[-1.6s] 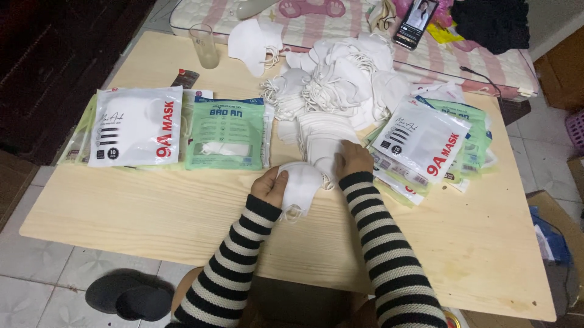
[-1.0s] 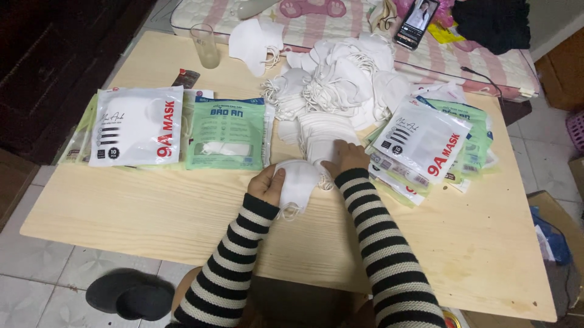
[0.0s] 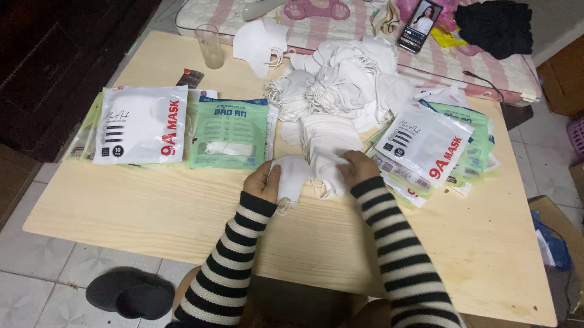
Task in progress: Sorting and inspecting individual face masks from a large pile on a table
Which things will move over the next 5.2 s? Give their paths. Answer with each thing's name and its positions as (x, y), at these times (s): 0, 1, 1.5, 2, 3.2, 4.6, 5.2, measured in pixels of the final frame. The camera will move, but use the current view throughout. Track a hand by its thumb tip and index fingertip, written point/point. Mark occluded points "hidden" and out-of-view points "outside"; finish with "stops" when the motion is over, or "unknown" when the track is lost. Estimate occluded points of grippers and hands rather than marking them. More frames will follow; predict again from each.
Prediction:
stack of white face masks: (290, 179) (310, 204) (311, 197) (315, 204) (302, 189) (312, 194) (305, 187)
white face mask: (330, 169) (324, 195) (324, 191) (318, 202) hidden hidden hidden
white face mask: hidden (334, 150) (334, 150) (334, 150) (337, 156) (315, 193) hidden
left hand: (275, 164)/(283, 161) (306, 181)/(311, 181) (296, 176)/(303, 175) (304, 179)/(312, 180) (292, 174)/(295, 167) (301, 187)/(311, 183) (290, 180)/(300, 173)
right hand: (339, 165)/(342, 157) (330, 191)/(333, 185) (340, 179)/(341, 175) (324, 188)/(326, 184) (354, 152)/(359, 149) (320, 175)/(322, 171) (338, 158)/(356, 134)

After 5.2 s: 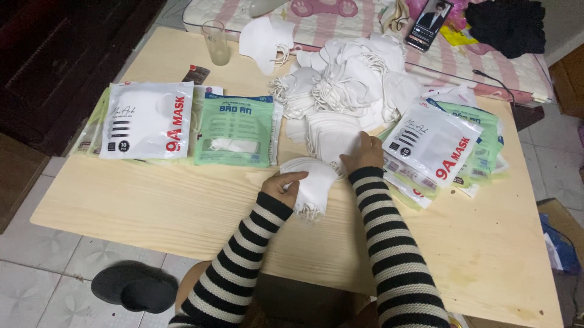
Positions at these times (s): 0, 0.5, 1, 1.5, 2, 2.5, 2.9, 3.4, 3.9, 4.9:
stack of white face masks: (310, 185) (308, 182) (297, 177) (310, 183) (310, 184) (305, 180) (305, 182) (315, 191) (321, 199) (313, 194)
white face mask: (337, 146) (342, 147) (336, 161) (313, 182) hidden hidden hidden hidden hidden hidden
white face mask: hidden hidden hidden (335, 147) (338, 147) (351, 159) (361, 169) (326, 192) hidden hidden
left hand: (295, 178)/(305, 171) (293, 178)/(305, 171) (300, 166)/(297, 166) (295, 170)/(298, 169) (291, 173)/(295, 173) (291, 170)/(293, 169) (290, 171)/(294, 170) (298, 174)/(302, 175) (305, 185)/(307, 184) (292, 176)/(299, 175)
right hand: (344, 156)/(362, 133) (354, 150)/(359, 144) (359, 158)/(363, 154) (351, 152)/(360, 142) (356, 150)/(366, 140) (378, 160)/(382, 159) (389, 171)/(391, 166) (348, 188)/(348, 184) (357, 177)/(376, 161) (385, 167)/(384, 162)

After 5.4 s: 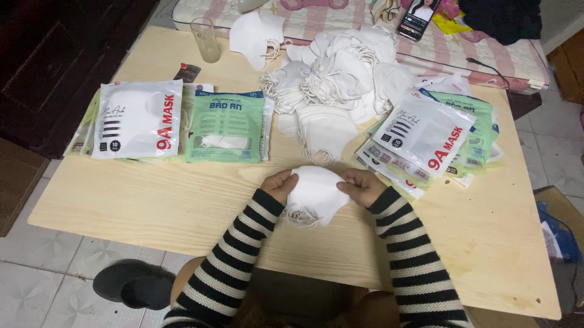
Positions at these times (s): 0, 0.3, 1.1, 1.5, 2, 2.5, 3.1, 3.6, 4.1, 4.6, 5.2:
stack of white face masks: (314, 194) (311, 193) (307, 190) (301, 189) stops
white face mask: (330, 135) (330, 135) (339, 140) (328, 168) (309, 180) hidden hidden hidden hidden hidden hidden
white face mask: hidden hidden hidden hidden (329, 134) (329, 134) (333, 161) (320, 176) (308, 180) hidden hidden
white face mask: hidden hidden hidden hidden hidden hidden hidden hidden (326, 130) (326, 130) (338, 137)
left hand: (297, 174)/(304, 172) (295, 175)/(301, 172) (290, 171)/(297, 168) (281, 166)/(287, 164) (286, 166)/(291, 163) (284, 166)/(289, 165) (282, 165)/(287, 162) (281, 164)/(286, 160) (288, 166)/(293, 162) (286, 167)/(292, 164) (283, 167)/(288, 164)
right hand: (339, 182)/(338, 184) (336, 156)/(341, 152) (360, 139)/(365, 135) (353, 166)/(356, 162) (334, 156)/(339, 154) (347, 138)/(364, 126) (354, 158)/(354, 156) (344, 169)/(346, 171) (336, 149)/(346, 147) (340, 136)/(358, 122) (367, 132)/(369, 127)

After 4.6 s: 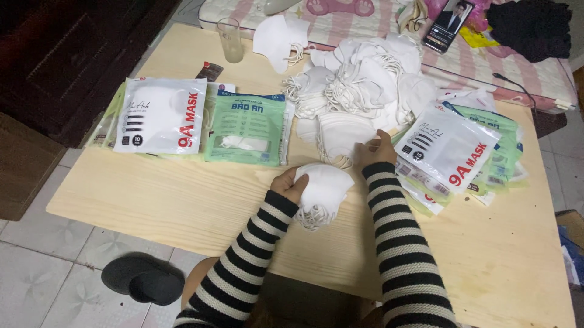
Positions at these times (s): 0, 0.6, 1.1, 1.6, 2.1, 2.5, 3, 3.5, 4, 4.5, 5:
white face mask: (345, 138) (359, 146) (330, 185) hidden hidden hidden hidden hidden hidden hidden hidden
white face mask: hidden hidden (346, 137) (346, 137) (348, 140) (358, 157) (329, 184) hidden hidden hidden hidden
left hand: (305, 172)/(310, 169) (302, 171)/(306, 169) (302, 169)/(306, 167) (305, 171)/(308, 167) (305, 172)/(309, 169) (301, 171)/(305, 168) (304, 171)/(308, 170) (303, 178)/(301, 153) (313, 183)/(318, 173) (313, 188)/(321, 183) (312, 187)/(321, 182)
right hand: (360, 145)/(379, 132) (389, 142)/(392, 137) (357, 176)/(359, 172) (364, 144)/(380, 129) (371, 137)/(375, 136) (383, 155)/(386, 155) (350, 175)/(353, 172) (362, 142)/(378, 129) (360, 140)/(375, 131) (360, 139)/(376, 132) (359, 136)/(366, 127)

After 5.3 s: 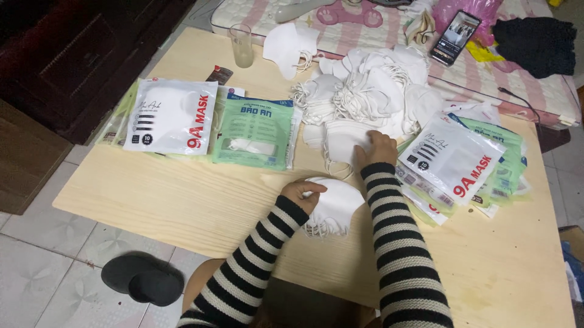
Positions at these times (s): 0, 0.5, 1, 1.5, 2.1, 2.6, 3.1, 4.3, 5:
white face mask: (348, 143) (356, 149) (329, 202) hidden hidden hidden hidden hidden hidden
white face mask: hidden hidden (346, 145) (346, 145) (343, 157) (350, 199) (333, 202) hidden hidden
white face mask: hidden hidden hidden hidden hidden (348, 142) (348, 142) (353, 158) (332, 200)
left hand: (317, 192)/(327, 187) (315, 191)/(323, 187) (314, 183)/(318, 189) (311, 186)/(309, 185) (314, 183)/(316, 181) (311, 176)/(318, 174) (319, 180)/(323, 183) (311, 177)/(316, 184) (314, 178)/(318, 182)
right hand: (359, 147)/(369, 134) (374, 138)/(379, 135) (339, 190)/(344, 187) (351, 146)/(353, 132) (355, 149)/(356, 146) (350, 182)/(349, 173) (329, 185)/(330, 181) (369, 144)/(366, 139) (329, 174)/(329, 172)

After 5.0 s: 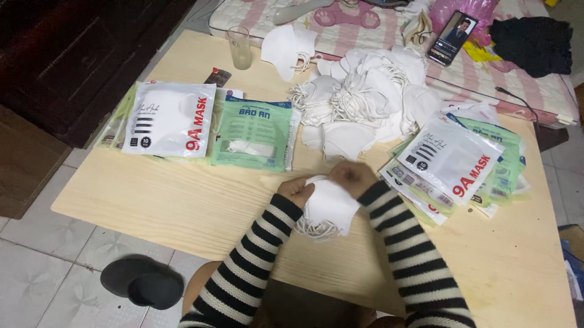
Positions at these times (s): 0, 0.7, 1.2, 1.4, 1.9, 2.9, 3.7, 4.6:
stack of white face masks: (328, 205) (330, 206) (330, 206) (324, 207) (325, 214) (321, 213) (314, 211) (348, 150)
white face mask: (348, 140) (339, 148) (368, 165) (369, 190) (338, 214) (325, 212) hidden hidden
white face mask: hidden hidden hidden hidden hidden hidden (285, 155) (303, 192)
left hand: (314, 180)/(318, 183) (314, 183)/(316, 189) (312, 183)/(315, 185) (310, 185)/(312, 188) (315, 185)/(320, 183) (314, 180)/(310, 183) (257, 144)/(264, 144) (291, 173)/(297, 167)
right hand: (329, 175)/(329, 173) (344, 151)/(345, 146) (377, 153)/(380, 146) (381, 177)/(384, 160) (340, 195)/(338, 185) (328, 188)/(329, 183) (313, 212)/(321, 181) (346, 161)/(356, 148)

